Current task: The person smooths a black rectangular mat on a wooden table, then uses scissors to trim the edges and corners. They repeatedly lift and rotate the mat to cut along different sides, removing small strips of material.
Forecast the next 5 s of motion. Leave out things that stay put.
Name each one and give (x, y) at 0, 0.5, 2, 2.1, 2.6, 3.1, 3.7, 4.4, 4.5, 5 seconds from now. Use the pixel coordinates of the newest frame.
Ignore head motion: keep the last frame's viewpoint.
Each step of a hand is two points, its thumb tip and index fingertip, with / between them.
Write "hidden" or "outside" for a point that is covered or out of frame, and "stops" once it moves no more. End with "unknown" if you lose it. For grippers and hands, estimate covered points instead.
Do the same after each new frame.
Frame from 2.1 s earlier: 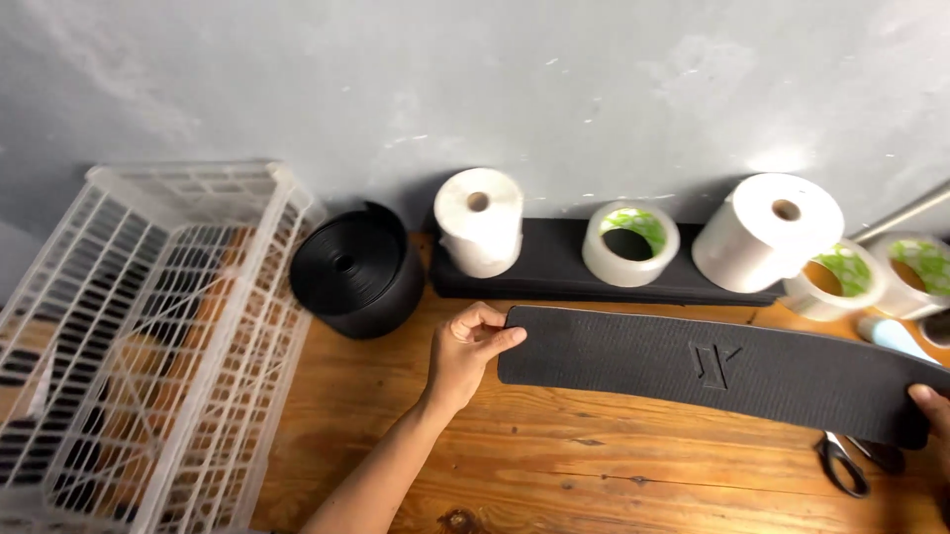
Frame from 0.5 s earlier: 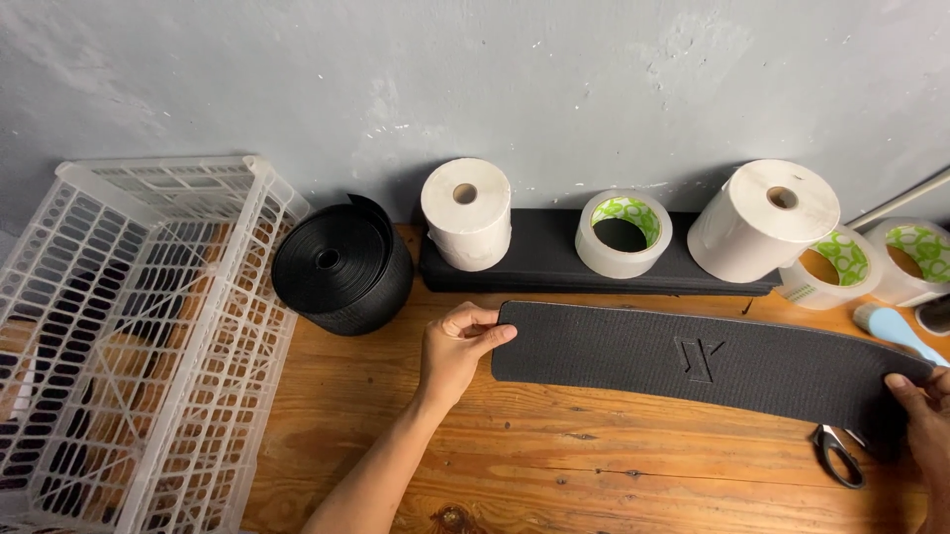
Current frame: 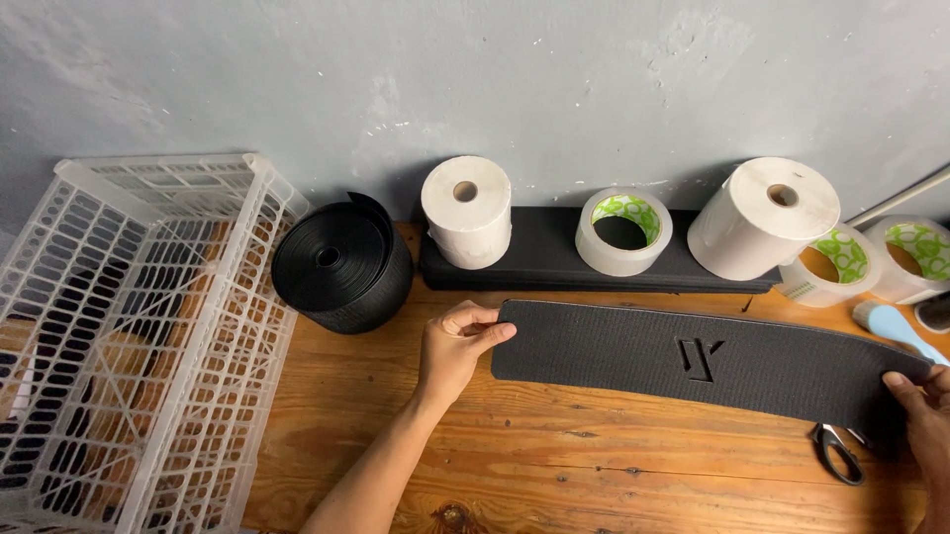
black rectangular mat with logo: (701, 359) (676, 360) (553, 395) (555, 394) (555, 394) (555, 392) (550, 401) (540, 400) stops
left hand: (512, 329)/(505, 323) (481, 320)/(470, 318) (378, 370)/(366, 365) (378, 369)/(365, 365) (376, 369)/(363, 369) (377, 370)/(365, 369) (486, 359)/(470, 319) (742, 382)/(738, 373) (741, 379)/(735, 372) (726, 363)/(725, 360)
right hand: (891, 373)/(903, 366) (874, 377)/(879, 375) (736, 397)/(762, 418) (739, 396)/(767, 419) (741, 392)/(755, 411) (740, 390)/(770, 415) (723, 397)/(761, 421) (706, 400)/(705, 402) (704, 398)/(705, 401) (713, 423)/(712, 427)

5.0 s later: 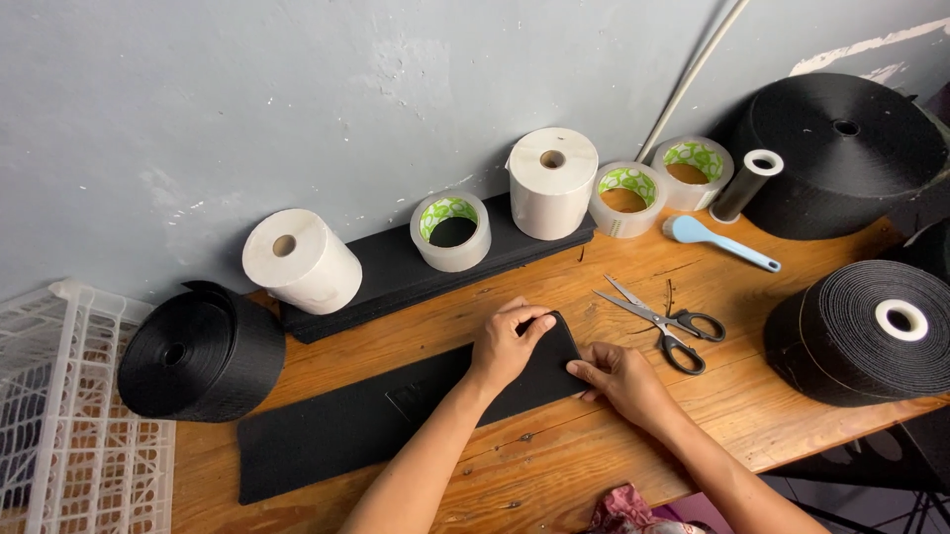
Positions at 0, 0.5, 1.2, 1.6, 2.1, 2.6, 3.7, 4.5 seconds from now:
black-handled scissors: (662, 320) (662, 320) (662, 320) (662, 320) (662, 320) (662, 320) (666, 326) (624, 406)
right hand: (569, 370)/(573, 373) (567, 368)/(574, 375) (574, 378)/(590, 399) (590, 365)/(586, 391) (582, 381)/(586, 402) (582, 384)/(588, 404) (692, 358)/(699, 328) (620, 429)/(618, 447)

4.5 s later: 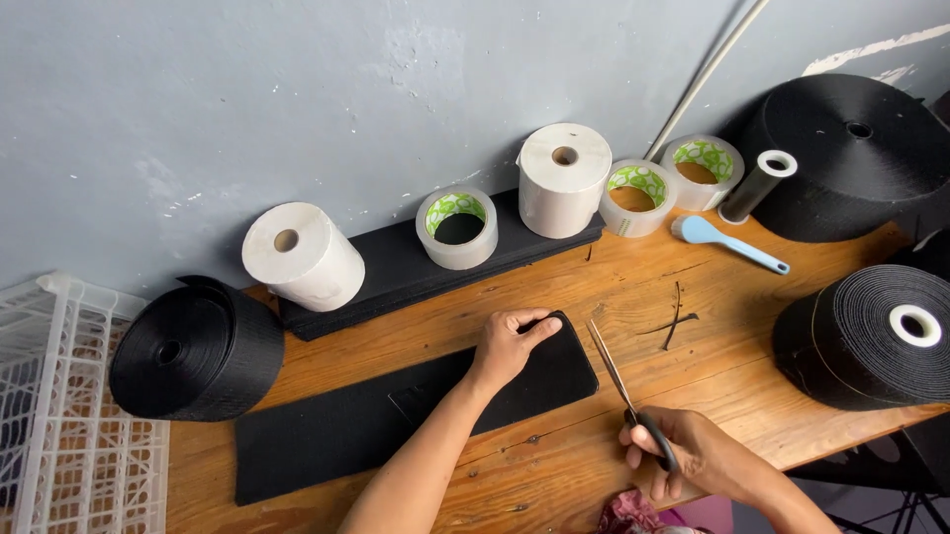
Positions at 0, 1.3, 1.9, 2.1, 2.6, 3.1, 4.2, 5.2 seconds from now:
black rectangular mat with logo: (417, 405) (420, 408) (428, 415) (427, 416) (423, 422) stops
black-handled scissors: (631, 408) (638, 411) (621, 388) (617, 385) (614, 389) stops
left hand: (558, 323)/(554, 311) (566, 325)/(560, 317) (579, 335)/(581, 330) (577, 335)/(575, 322) (577, 337)/(571, 328) stops
right hand: (628, 432)/(624, 449) (639, 431)/(643, 454) (619, 429)/(634, 429) (613, 422)/(623, 429) (612, 418)/(621, 435) (614, 420)/(618, 434) (619, 429)/(626, 441) (615, 430)/(637, 439)

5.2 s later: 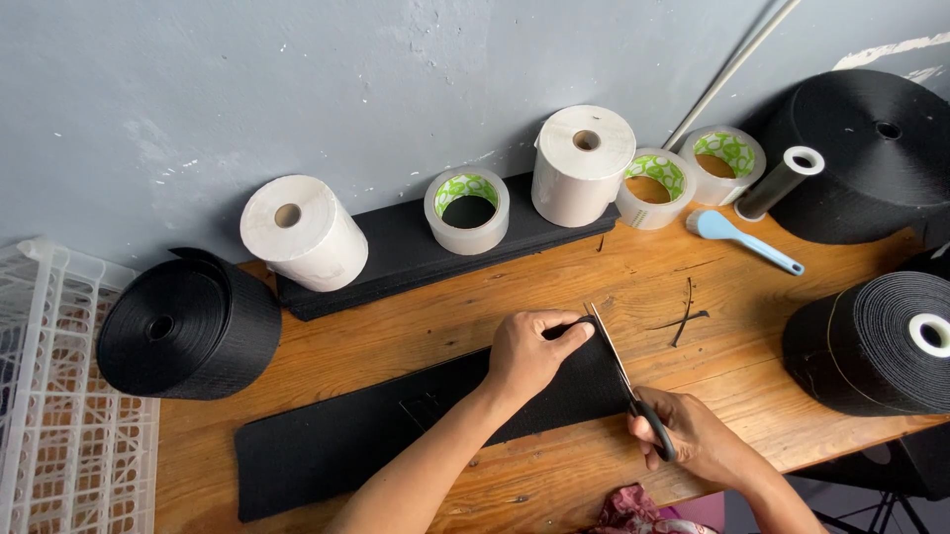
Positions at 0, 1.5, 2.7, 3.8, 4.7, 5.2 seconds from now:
left hand: (590, 328)/(585, 320) (595, 335)/(595, 331) (600, 340)/(599, 335) (608, 356)/(610, 349) (606, 357)/(608, 351) (605, 364)/(607, 359)
right hand: (626, 425)/(646, 435) (622, 425)/(658, 434) (626, 417)/(657, 423) (650, 425)/(665, 430) (648, 425)/(673, 423) (657, 429)/(671, 428)

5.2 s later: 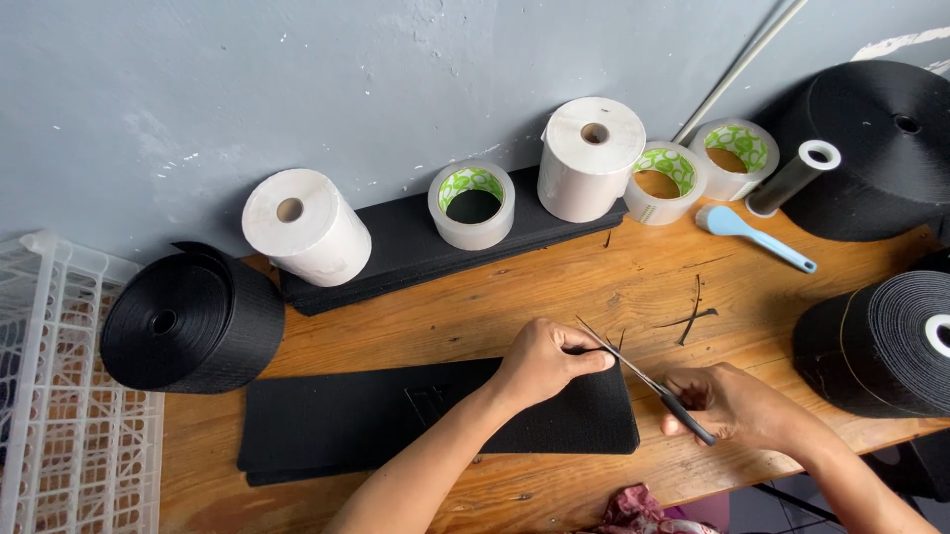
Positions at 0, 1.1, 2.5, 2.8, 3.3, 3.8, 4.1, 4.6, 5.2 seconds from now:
black rectangular mat with logo: (436, 411) (427, 402) (417, 399) (412, 401) (445, 402) (462, 396) (458, 396) (451, 391) (445, 396)
black-handled scissors: (653, 384) (674, 327) (630, 318) stops
left hand: (611, 362)/(613, 357) (586, 324)/(588, 317) (562, 297)/(560, 284) (564, 298)/(564, 302) (567, 330)/(560, 310) (580, 329)/(569, 319) (585, 340)/(582, 310) (564, 340)/(560, 327) (566, 339)/(565, 330)
right hand: (663, 427)/(677, 427) (696, 360)/(725, 329) (594, 352)/(591, 369) (591, 352)/(589, 366) (583, 361)/(584, 374) (589, 357)/(589, 371) (589, 351)/(585, 369) (585, 352)/(583, 372) (584, 358)/(582, 380)

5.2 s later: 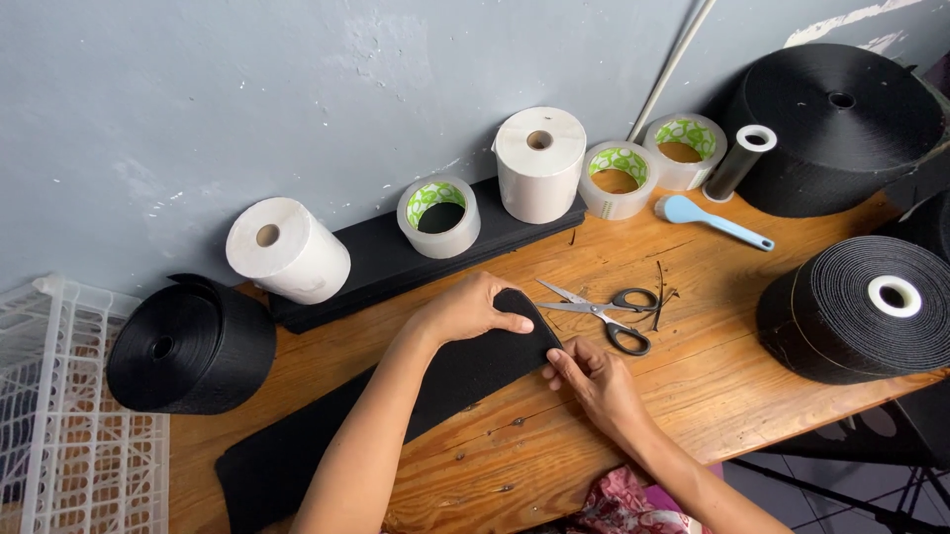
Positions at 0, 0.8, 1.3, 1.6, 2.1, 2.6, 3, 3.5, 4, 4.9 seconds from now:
right hand: (550, 349)/(550, 370) (544, 357)/(541, 372) (544, 356)/(542, 372) (548, 352)/(544, 369) (548, 355)/(541, 369) (552, 353)/(546, 369) (625, 339)/(620, 318) (628, 338)/(640, 313) (547, 374)/(549, 372) (551, 364)/(551, 373)

